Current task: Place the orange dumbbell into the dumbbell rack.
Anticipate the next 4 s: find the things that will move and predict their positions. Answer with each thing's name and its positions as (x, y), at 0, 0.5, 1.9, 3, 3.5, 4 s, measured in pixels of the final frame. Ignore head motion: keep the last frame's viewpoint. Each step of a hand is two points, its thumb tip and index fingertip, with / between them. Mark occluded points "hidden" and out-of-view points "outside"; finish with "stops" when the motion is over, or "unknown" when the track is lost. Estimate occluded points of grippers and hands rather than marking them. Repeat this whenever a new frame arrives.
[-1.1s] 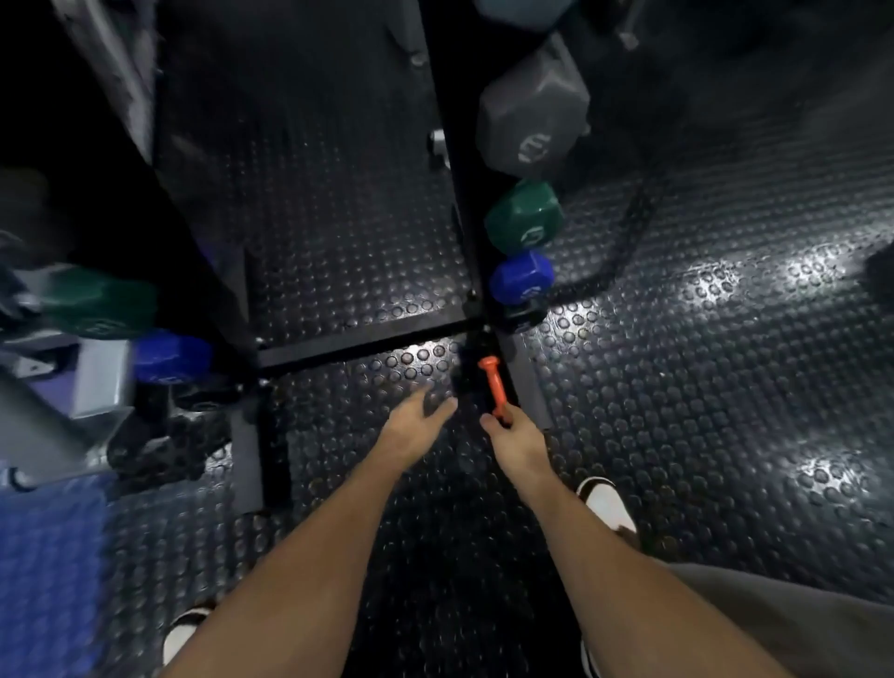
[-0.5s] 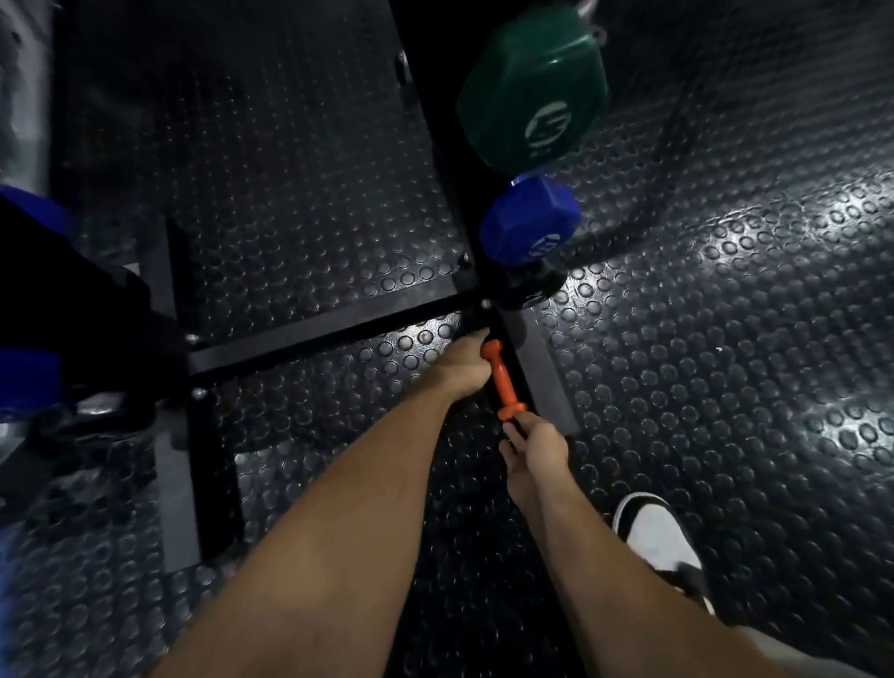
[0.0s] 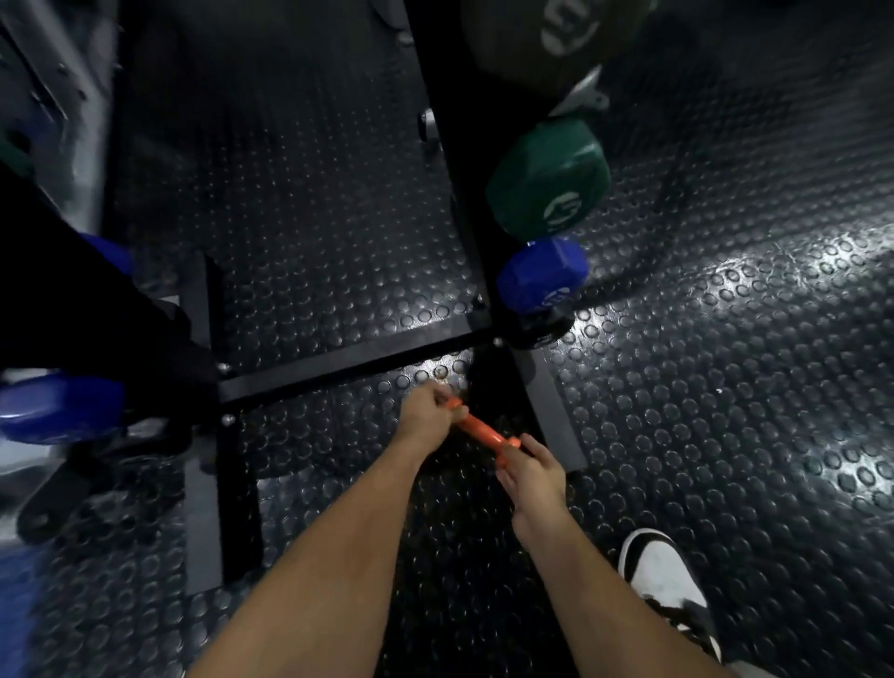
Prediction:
small orange dumbbell: (482, 431) (416, 360) hidden hidden hidden hidden
left hand: (464, 414)/(455, 401) (384, 339)/(364, 332) unknown
right hand: (500, 449)/(512, 439) (457, 375)/(459, 357) unknown

